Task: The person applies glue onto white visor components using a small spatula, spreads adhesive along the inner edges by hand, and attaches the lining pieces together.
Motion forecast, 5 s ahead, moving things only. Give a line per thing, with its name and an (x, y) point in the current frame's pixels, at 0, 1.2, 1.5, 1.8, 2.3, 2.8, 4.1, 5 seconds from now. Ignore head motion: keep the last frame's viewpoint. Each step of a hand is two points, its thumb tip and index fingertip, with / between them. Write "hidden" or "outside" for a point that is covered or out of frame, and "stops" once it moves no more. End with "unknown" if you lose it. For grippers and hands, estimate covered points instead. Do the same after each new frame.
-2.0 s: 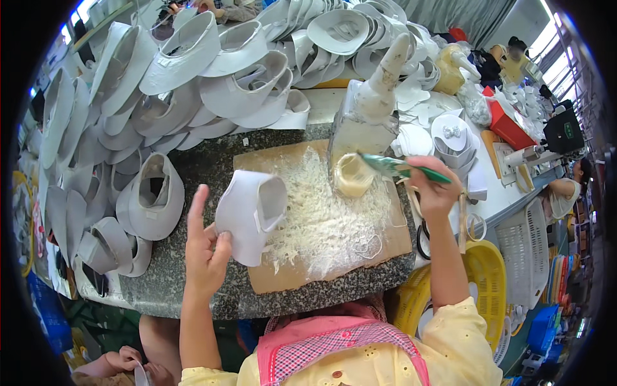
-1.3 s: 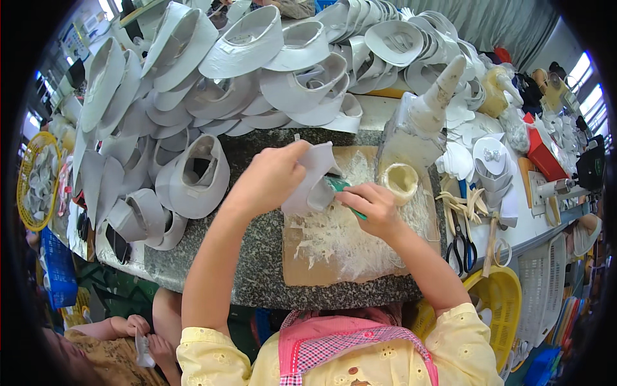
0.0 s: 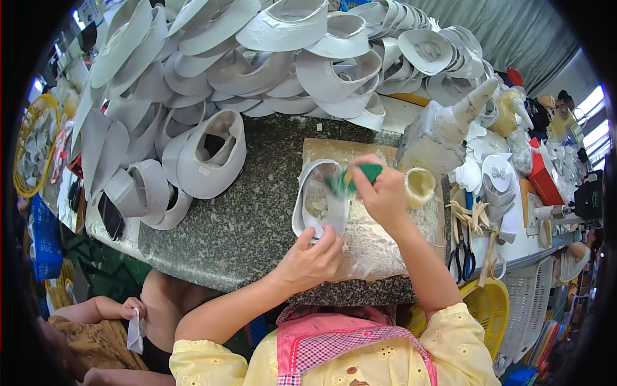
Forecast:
green glue brush: (353, 178) (339, 239) (355, 233) (330, 245) (347, 236) (370, 253) (405, 237) (487, 231)
white visor-shaped piece: (321, 201) (310, 217) (314, 211) (307, 214) (308, 212) (295, 173) hidden outside
left hand: (329, 258)/(332, 242) (305, 273)/(309, 261) (306, 270)/(310, 257) (298, 264)/(304, 260) (299, 255)/(301, 255) (247, 168)/(247, 169) unknown
right hand: (353, 183)/(351, 179) (348, 242)/(336, 245) (355, 241)/(348, 238) (333, 254)/(328, 257) (342, 246)/(338, 244) (381, 245)/(373, 239) (424, 224)/(417, 220) (497, 227)/(495, 223)

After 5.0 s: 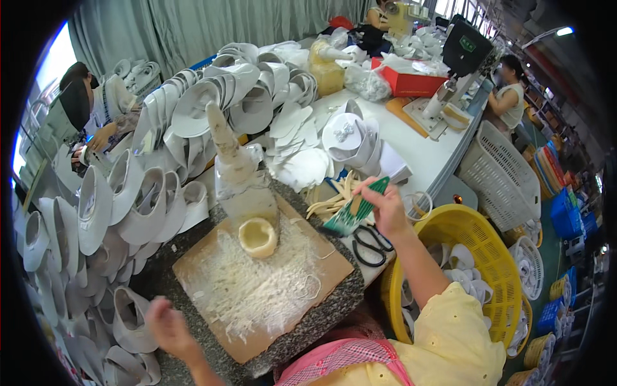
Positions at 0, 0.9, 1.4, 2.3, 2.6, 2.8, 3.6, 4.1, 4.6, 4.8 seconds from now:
green glue brush: (357, 207) (406, 181) (457, 255) (371, 157) (394, 160) (404, 154) (269, 228) (268, 276) (212, 279) (249, 302)
white visor-shaped piece: (344, 134) (352, 150) (391, 220) (201, 303) (201, 298) (206, 304) (214, 314) (227, 309) stops
white visor-shaped piece: hidden hidden (366, 155) (354, 142) (370, 148) stops
left hand: (173, 313)/(161, 303) (296, 292)/(295, 277) (356, 213)/(333, 181) (222, 356)/(208, 339) (213, 329)/(204, 325) (216, 349)/(205, 338) (231, 355)/(213, 338) (236, 344)/(230, 333) (242, 342)/(233, 335) (241, 345)/(234, 338)
right hand: (364, 194)/(358, 192) (406, 154)/(396, 162) (461, 238)/(452, 245) (381, 144)/(377, 144) (405, 144)/(401, 144) (417, 139)/(413, 140) (271, 226)/(263, 221) (278, 269)/(270, 265) (217, 275)/(207, 275) (252, 301)/(243, 302)

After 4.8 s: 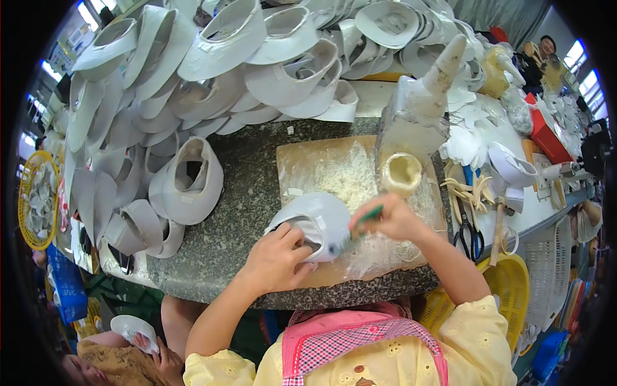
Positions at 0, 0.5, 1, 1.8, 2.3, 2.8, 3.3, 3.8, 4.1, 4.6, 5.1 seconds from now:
green glue brush: (357, 229) (427, 188) (416, 202) (354, 170) (343, 236) (439, 169) (443, 193) (385, 195) (387, 197) (384, 247) (374, 255)
white visor-shaped piece: (311, 225) (291, 211) (292, 207) (298, 207) (285, 204) (307, 198) (308, 190) (326, 229) (325, 228) (324, 225) (320, 220)
left hand: (312, 267)/(309, 256) (280, 231)/(281, 221) (283, 206)/(293, 198) (243, 219)/(299, 201) (227, 219)/(283, 195) (315, 205)/(310, 214) (319, 221)/(316, 197) (303, 212)/(326, 202) (251, 211)/(324, 199) (348, 207)/(350, 208) (270, 227)/(267, 220)
right hand: (359, 229)/(351, 226) (433, 189)/(434, 181) (427, 201)/(422, 192) (367, 162)/(359, 152) (350, 236)/(343, 232) (442, 170)/(443, 161) (455, 192)/(453, 184) (396, 205)/(398, 193) (391, 210)/(394, 202) (387, 255)/(386, 247) (380, 271)/(376, 266)

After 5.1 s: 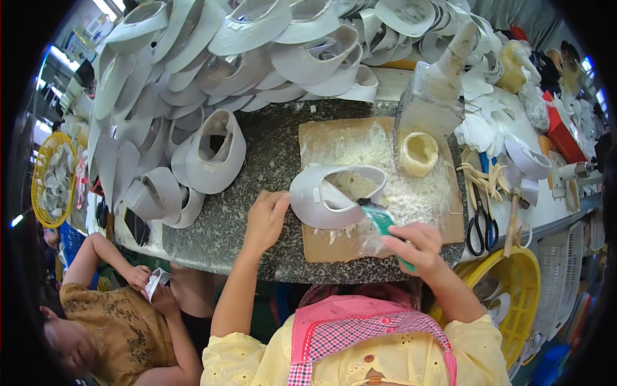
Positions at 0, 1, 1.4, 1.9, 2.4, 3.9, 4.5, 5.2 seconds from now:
green glue brush: (386, 230) (419, 211) (391, 245) (442, 157) (414, 197) (365, 175) (356, 186) (433, 158)
white visor-shaped piece: (335, 196) (340, 196) (362, 205) (305, 173) (324, 165) (327, 171) (305, 183) (311, 162)
left hand: (287, 200)/(284, 194) (298, 208)/(302, 194) (336, 232)/(351, 200) (268, 198)/(277, 186) (295, 168)/(309, 157) (341, 234)/(341, 217) (317, 229)/(321, 218) (298, 201)/(301, 198)
right hand: (392, 247)/(388, 239) (427, 214)/(415, 215) (397, 239)/(389, 239) (443, 156)/(441, 148) (422, 201)/(421, 192) (369, 171)/(368, 163) (355, 172)/(353, 173) (445, 157)/(443, 149)

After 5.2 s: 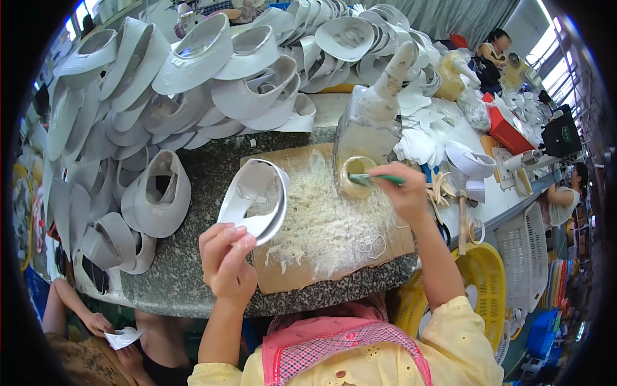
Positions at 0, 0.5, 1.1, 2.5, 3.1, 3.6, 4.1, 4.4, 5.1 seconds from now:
green glue brush: (374, 179) (351, 214) (278, 225) (333, 237) (346, 251) (346, 249) (345, 244) (345, 245) (369, 221)
white visor-shaped piece: (254, 201) (277, 226) (278, 229) (275, 225) (222, 74) (175, 28) (172, 27) (180, 37) (180, 37)
left hand: (246, 241)/(249, 238) (277, 270)/(280, 251) (281, 282)/(282, 270) (267, 268)/(270, 261) (141, 117)/(137, 92) (141, 66)/(140, 66) (137, 81)/(120, 82) (145, 90)/(134, 79) (239, 183)/(234, 172)
right hand: (386, 176)/(383, 169) (360, 205)/(355, 196) (286, 230)/(278, 228) (332, 244)/(329, 239) (354, 240)/(347, 238) (357, 237)/(350, 237) (355, 234)/(349, 231) (354, 232)/(350, 230) (381, 211)/(373, 210)

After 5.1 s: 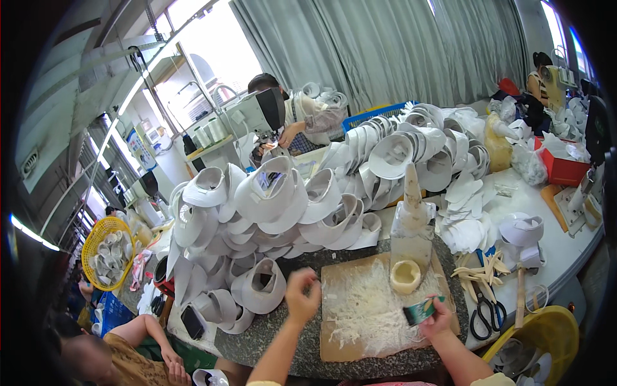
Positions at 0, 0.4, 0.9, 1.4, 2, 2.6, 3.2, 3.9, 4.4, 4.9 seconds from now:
green glue brush: (423, 310) (417, 318) (414, 318) (422, 318) (421, 315) (429, 311) (427, 304) (467, 298) (470, 311) (527, 249)
left hand: (317, 284)/(313, 276) (342, 326)/(341, 317) (346, 323)/(347, 317) (342, 329)/(342, 323) (331, 349)/(330, 343) (336, 339)/(334, 339) (324, 334)/(324, 326) (311, 317)/(305, 311) (306, 314)/(307, 310) (311, 328)/(304, 312)
right hand: (434, 300)/(427, 300) (434, 304)/(427, 303) (432, 305)/(425, 304) (436, 302)/(430, 303) (436, 300)/(430, 299) (446, 296)/(435, 299) (444, 294)/(437, 292) (488, 292)/(483, 285) (489, 305)/(483, 300) (527, 231)/(530, 226)

